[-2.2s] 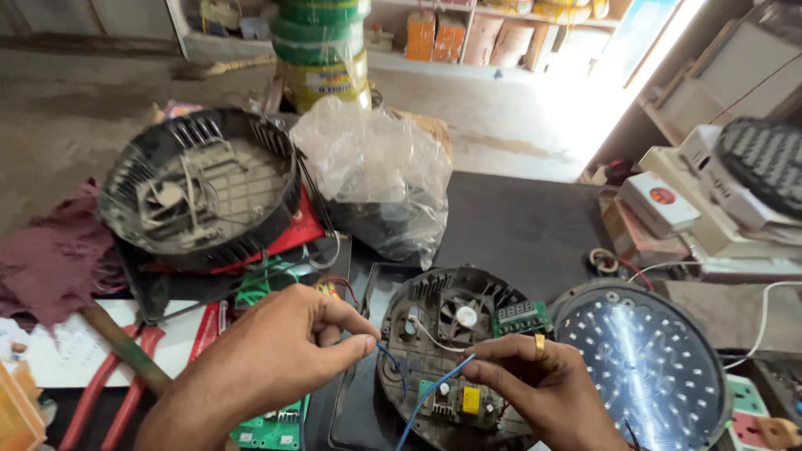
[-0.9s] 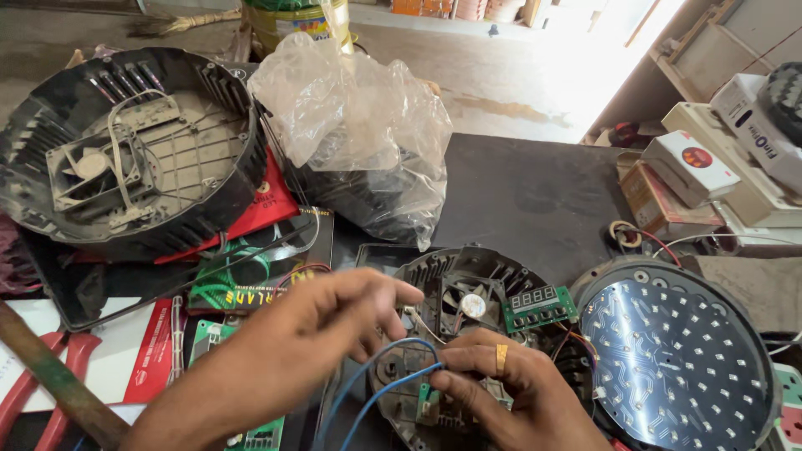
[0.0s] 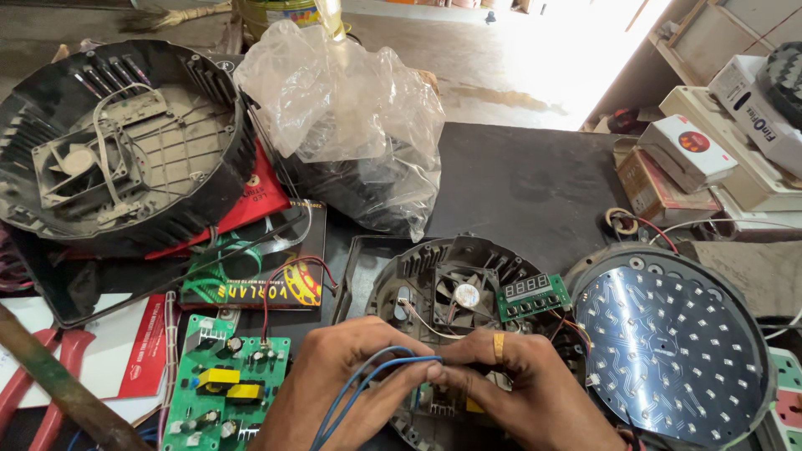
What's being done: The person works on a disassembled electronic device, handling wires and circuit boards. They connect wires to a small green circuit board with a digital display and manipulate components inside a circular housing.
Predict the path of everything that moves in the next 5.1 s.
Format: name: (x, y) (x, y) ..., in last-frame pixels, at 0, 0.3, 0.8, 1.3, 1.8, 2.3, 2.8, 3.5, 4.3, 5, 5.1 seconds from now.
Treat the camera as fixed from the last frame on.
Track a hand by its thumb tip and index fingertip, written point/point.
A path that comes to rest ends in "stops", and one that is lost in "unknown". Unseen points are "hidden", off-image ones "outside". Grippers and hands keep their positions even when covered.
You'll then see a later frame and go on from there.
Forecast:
pair of blue wires: (376, 367) (368, 371) (369, 374) (368, 374) (363, 375) (362, 374) (363, 374) (367, 373) (364, 378) stops
left hand: (433, 370)/(424, 354) (422, 374)/(414, 362) (422, 379)/(414, 365) (421, 378)/(413, 369) (417, 379)/(405, 377) (415, 378)/(408, 376) (423, 382)/(414, 373) (422, 381)/(422, 355) (424, 386)/(421, 369) stops
right hand: (439, 381)/(433, 365) (437, 389)/(431, 371) (435, 388)/(431, 374) (436, 381)/(428, 365) (435, 382)/(428, 372) (434, 383)/(428, 372) (434, 386)/(428, 375) (435, 387)/(432, 373) (434, 391)/(442, 380) (547, 321)/(528, 308) (626, 285)/(614, 264)

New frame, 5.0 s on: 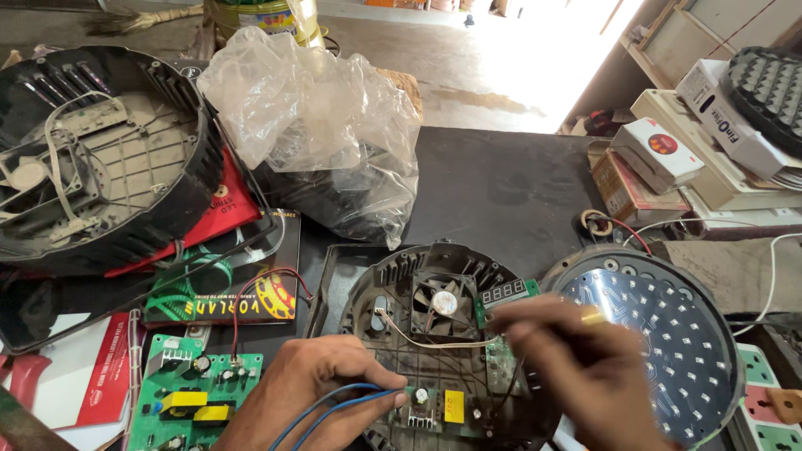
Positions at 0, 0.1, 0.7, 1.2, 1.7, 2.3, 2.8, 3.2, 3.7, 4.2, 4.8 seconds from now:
pair of blue wires: (336, 400) (334, 400) (346, 403) (352, 400) (350, 399) (356, 399) stops
small green digital display board: (509, 301) (509, 301) (509, 301) (509, 301) (509, 301) (517, 309) (529, 297) (535, 296) (531, 301) (518, 308) (518, 308)
right hand: (521, 335)/(503, 321) (597, 296)/(584, 276) (593, 310)/(586, 308) (566, 321)/(563, 284) (563, 322)/(550, 277) (554, 322)/(540, 287) (568, 324)/(558, 286) (575, 326)/(566, 293) (565, 323)/(557, 289) (565, 333)/(568, 315) (512, 436)/(523, 427)

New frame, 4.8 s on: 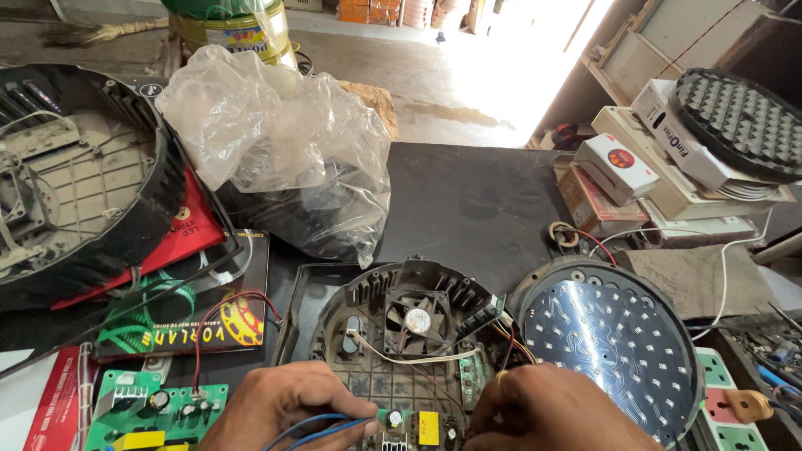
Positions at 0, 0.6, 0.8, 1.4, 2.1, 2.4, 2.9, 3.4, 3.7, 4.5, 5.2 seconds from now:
small green digital display board: (482, 317) (482, 317) (482, 317) (482, 317) (482, 317) (479, 318) (476, 317) (484, 321) (487, 320) (499, 308) (504, 307)
right hand: (478, 447)/(488, 436) (465, 442)/(469, 423) (473, 450)/(472, 437) (475, 449)/(475, 440) (515, 319)/(513, 297) (509, 321)/(502, 293) (496, 324)/(493, 285) (510, 339)/(501, 297) (517, 338)/(507, 295) (540, 327)/(532, 298) (547, 329)/(544, 310)

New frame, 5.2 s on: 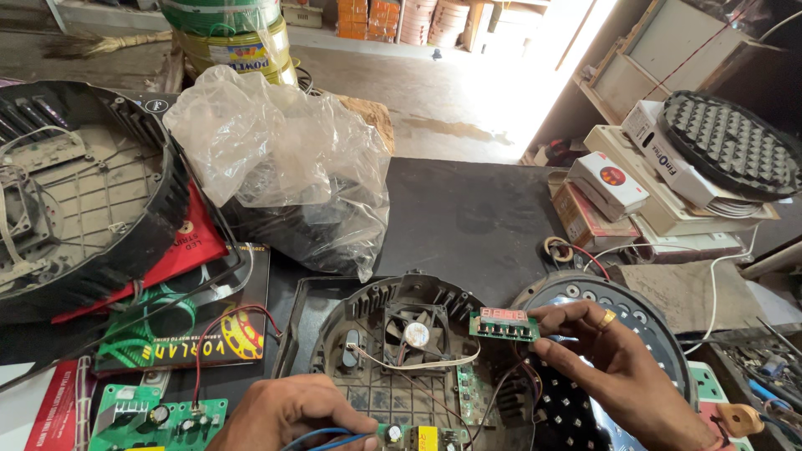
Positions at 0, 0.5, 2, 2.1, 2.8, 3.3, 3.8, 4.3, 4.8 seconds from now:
right hand: (546, 346)/(543, 327) (541, 350)/(529, 327) (534, 350)/(520, 332) (534, 350)/(519, 329) (537, 353)/(516, 330) (534, 350)/(516, 329) (534, 349)/(517, 329) (537, 350)/(521, 329) (539, 344)/(528, 318)

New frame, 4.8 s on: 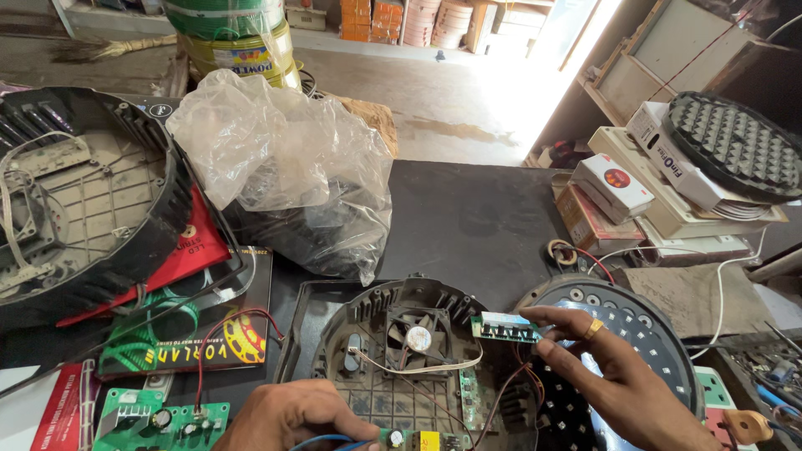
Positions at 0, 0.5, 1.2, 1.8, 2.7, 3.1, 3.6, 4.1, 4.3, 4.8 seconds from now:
right hand: (542, 349)/(530, 322) (543, 352)/(530, 332) (541, 354)/(532, 334) (536, 356)/(529, 335) (535, 354)/(528, 333) (540, 356)/(535, 337) (535, 355)/(530, 334) (521, 366)/(525, 338) (518, 365)/(527, 339) (515, 357)/(528, 330)

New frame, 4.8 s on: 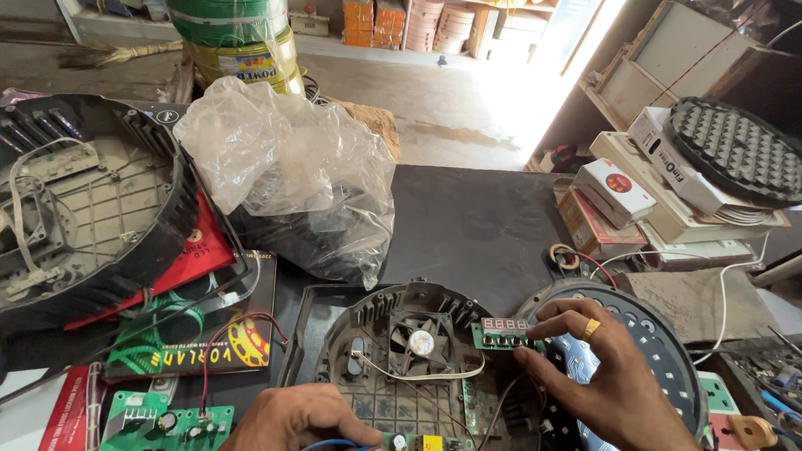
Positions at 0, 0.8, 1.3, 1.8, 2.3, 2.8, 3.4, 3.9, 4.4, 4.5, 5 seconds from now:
pair of blue wires: (335, 445) (334, 443) (333, 444) (333, 446) (334, 446) (333, 445) (333, 445) (331, 446) (324, 444) (328, 442) (358, 410)
small green digital display board: (505, 333) (506, 332) (505, 332) (506, 330) (506, 332) (507, 330) (506, 330) (492, 341) (485, 342) stops
left hand: (358, 444)/(365, 438) (357, 446)/(365, 437) (357, 446)/(365, 437) (357, 446)/(364, 439) (358, 444)/(365, 437) (356, 445)/(364, 436) (359, 445)/(367, 437) (358, 449)/(366, 438) (364, 449)/(366, 435) (369, 450)/(369, 439) (343, 403)/(344, 390)
right hand: (518, 361)/(532, 335) (517, 361)/(517, 332) (519, 365)/(505, 330) (522, 361)/(493, 319) (520, 358)/(519, 311) (519, 359)/(533, 334) (519, 360)/(532, 333) (508, 367)/(516, 336) (403, 440)/(390, 423) (409, 441)/(394, 424) (468, 394)/(464, 375)

